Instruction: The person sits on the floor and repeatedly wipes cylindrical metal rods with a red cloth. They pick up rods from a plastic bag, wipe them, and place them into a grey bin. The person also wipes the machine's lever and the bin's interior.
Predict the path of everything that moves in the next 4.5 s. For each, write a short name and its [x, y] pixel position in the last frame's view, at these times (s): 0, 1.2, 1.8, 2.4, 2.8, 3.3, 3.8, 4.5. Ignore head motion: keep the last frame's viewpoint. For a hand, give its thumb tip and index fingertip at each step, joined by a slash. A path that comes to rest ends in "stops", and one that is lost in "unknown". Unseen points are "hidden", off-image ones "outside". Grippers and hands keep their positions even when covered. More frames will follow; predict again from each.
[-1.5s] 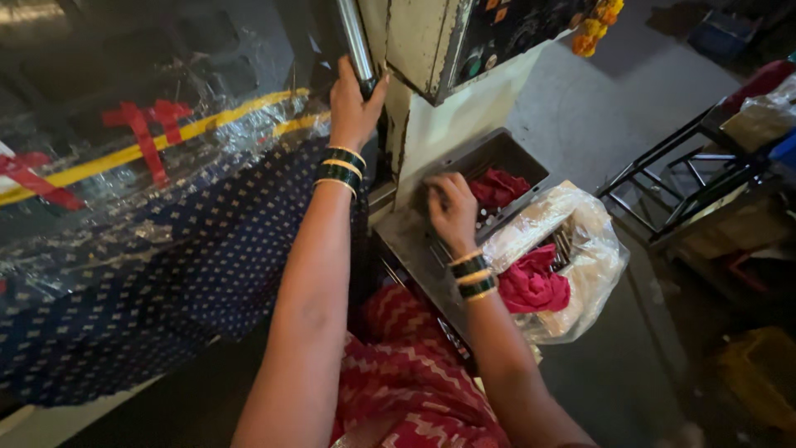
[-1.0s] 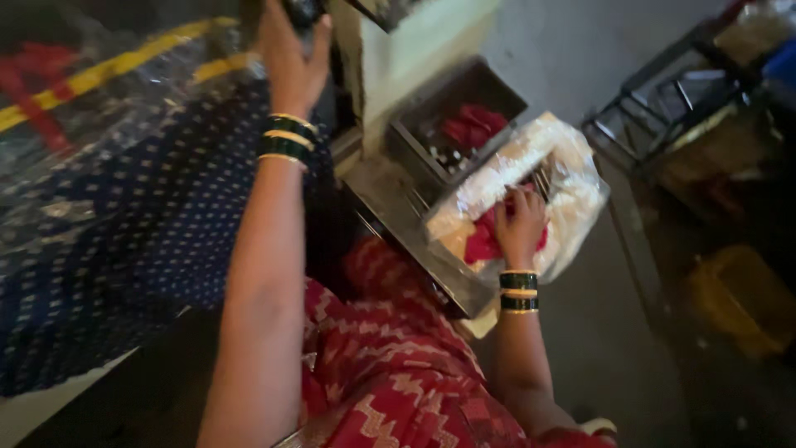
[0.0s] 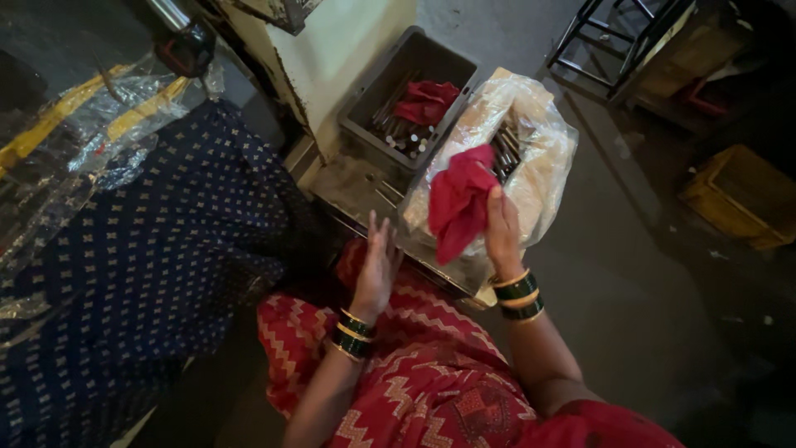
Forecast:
bright red wiping cloth: [461, 202] [418, 238] [454, 234] [359, 262] [362, 260] [368, 263] [365, 248] [460, 235]
left hand: [373, 237]/[371, 212] [419, 261]/[414, 232] [389, 250]/[388, 232] [331, 256]/[358, 240] [343, 252]/[363, 242] [352, 250]/[367, 241] [347, 250]/[372, 235] [428, 273]/[451, 245]
right hand: [493, 190]/[475, 179] [443, 227]/[433, 198] [503, 192]/[513, 161] [375, 283]/[356, 267] [368, 294]/[370, 292] [378, 276]/[386, 272] [372, 300]/[360, 272] [458, 212]/[453, 203]

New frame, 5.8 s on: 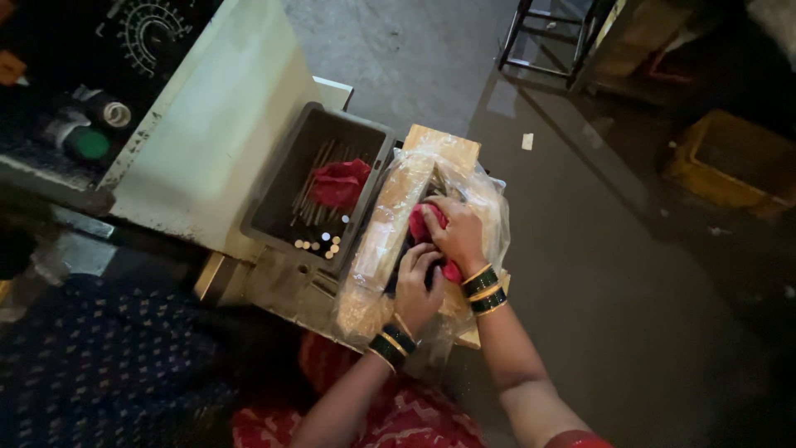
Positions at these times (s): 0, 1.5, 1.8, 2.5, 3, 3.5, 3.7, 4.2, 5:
bright red wiping cloth: [432, 233] [434, 235] [434, 232] [434, 232] [434, 232] [433, 226] [437, 223] [437, 226] [331, 362]
left hand: [437, 267]/[437, 253] [460, 298]/[446, 269] [462, 290]/[446, 262] [460, 294]/[445, 267] [459, 295]/[444, 270] [461, 284]/[448, 261] [462, 280]/[451, 259] [448, 285]/[431, 252] [298, 360]/[300, 332]
right hand: [424, 210]/[427, 201] [428, 217]/[431, 209] [427, 211]/[431, 205] [428, 212]/[431, 205] [430, 212]/[432, 206] [430, 205]/[432, 201] [431, 200]/[436, 196] [443, 194]/[439, 191] [563, 393]/[476, 393]

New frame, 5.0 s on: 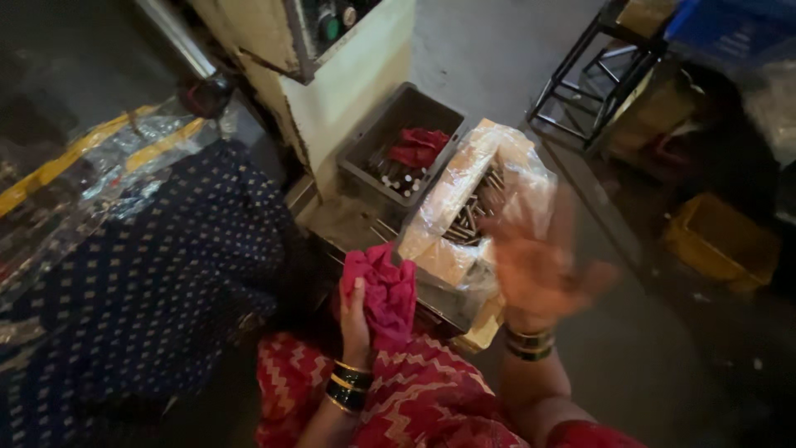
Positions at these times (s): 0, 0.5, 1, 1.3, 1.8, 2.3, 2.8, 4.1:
bright red wiping cloth: [381, 291] [371, 279] [388, 298] [320, 276] [386, 269] [467, 233] [477, 243] [475, 237]
left hand: [357, 280]/[357, 263] [340, 295]/[336, 263] [347, 296]/[328, 287] [300, 310]/[314, 283] [378, 301]/[391, 274] [388, 306]/[409, 302] [381, 304]/[401, 302] [326, 276]/[347, 271]
right hand: [617, 268]/[563, 244] [335, 315]/[315, 281] [309, 315]/[294, 296] [310, 340]/[292, 302] [380, 255]/[381, 257] [459, 212]/[470, 206] [441, 236]/[459, 215] [234, 133]/[209, 65]

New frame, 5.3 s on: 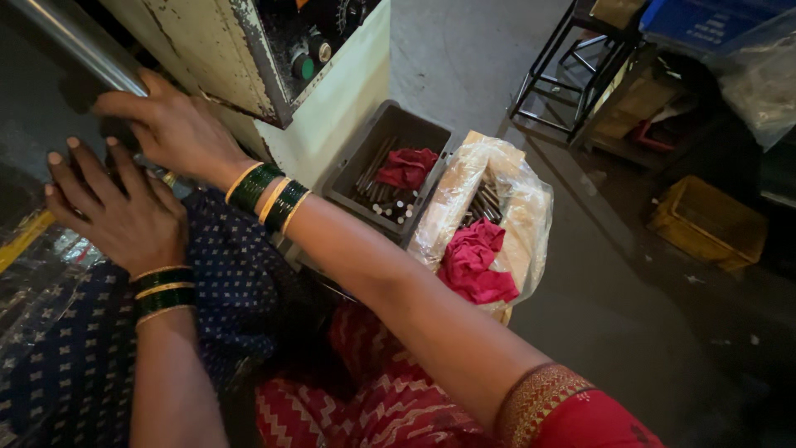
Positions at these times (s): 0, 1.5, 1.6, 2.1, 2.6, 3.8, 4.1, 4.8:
left hand: [141, 190]/[110, 159] [155, 167]/[114, 141] [156, 167]/[116, 141] [161, 169]/[125, 143] [155, 173]/[120, 152] [164, 171]/[116, 132] [169, 174]/[121, 136] [174, 176]/[128, 140]
right hand: [134, 123]/[98, 103] [144, 120]/[107, 103] [146, 119]/[111, 104] [146, 120]/[113, 104] [143, 123]/[107, 104] [132, 105]/[99, 81] [140, 107]/[110, 88] [154, 105]/[120, 86]

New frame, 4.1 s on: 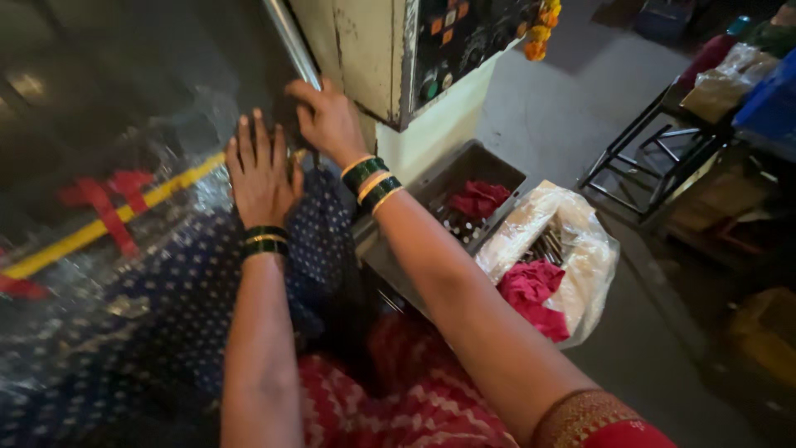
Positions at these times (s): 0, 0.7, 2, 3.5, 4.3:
left hand: [299, 157]/[277, 122] [300, 160]/[279, 126] [296, 163]/[277, 131] [290, 161]/[271, 133] [283, 163]/[264, 139]
right hand: [299, 103]/[287, 85] [308, 103]/[292, 85] [300, 106]/[287, 87] [290, 116]/[278, 93] [282, 122]/[271, 100]

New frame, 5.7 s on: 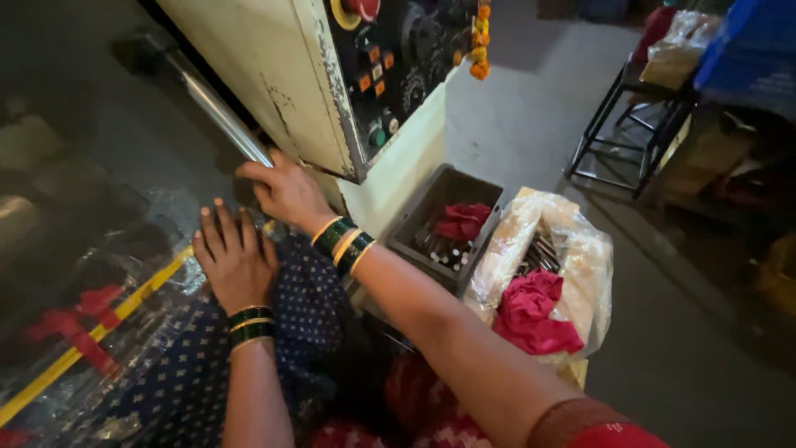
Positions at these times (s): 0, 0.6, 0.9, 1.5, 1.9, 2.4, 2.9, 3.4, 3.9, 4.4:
left hand: [263, 234]/[240, 209] [260, 231]/[239, 209] [262, 233]/[239, 212] [261, 233]/[239, 219] [258, 231]/[236, 212] [259, 231]/[235, 219] [260, 233]/[238, 217] [264, 234]/[241, 213] [267, 238]/[246, 210] [451, 426]/[459, 404]
right hand: [255, 189]/[238, 172] [256, 187]/[238, 171] [256, 187]/[239, 171] [255, 190]/[237, 171] [253, 193]/[236, 177] [251, 196]/[233, 177] [254, 194]/[236, 174] [259, 187]/[241, 171] [260, 179]/[245, 165] [266, 171]/[242, 150]

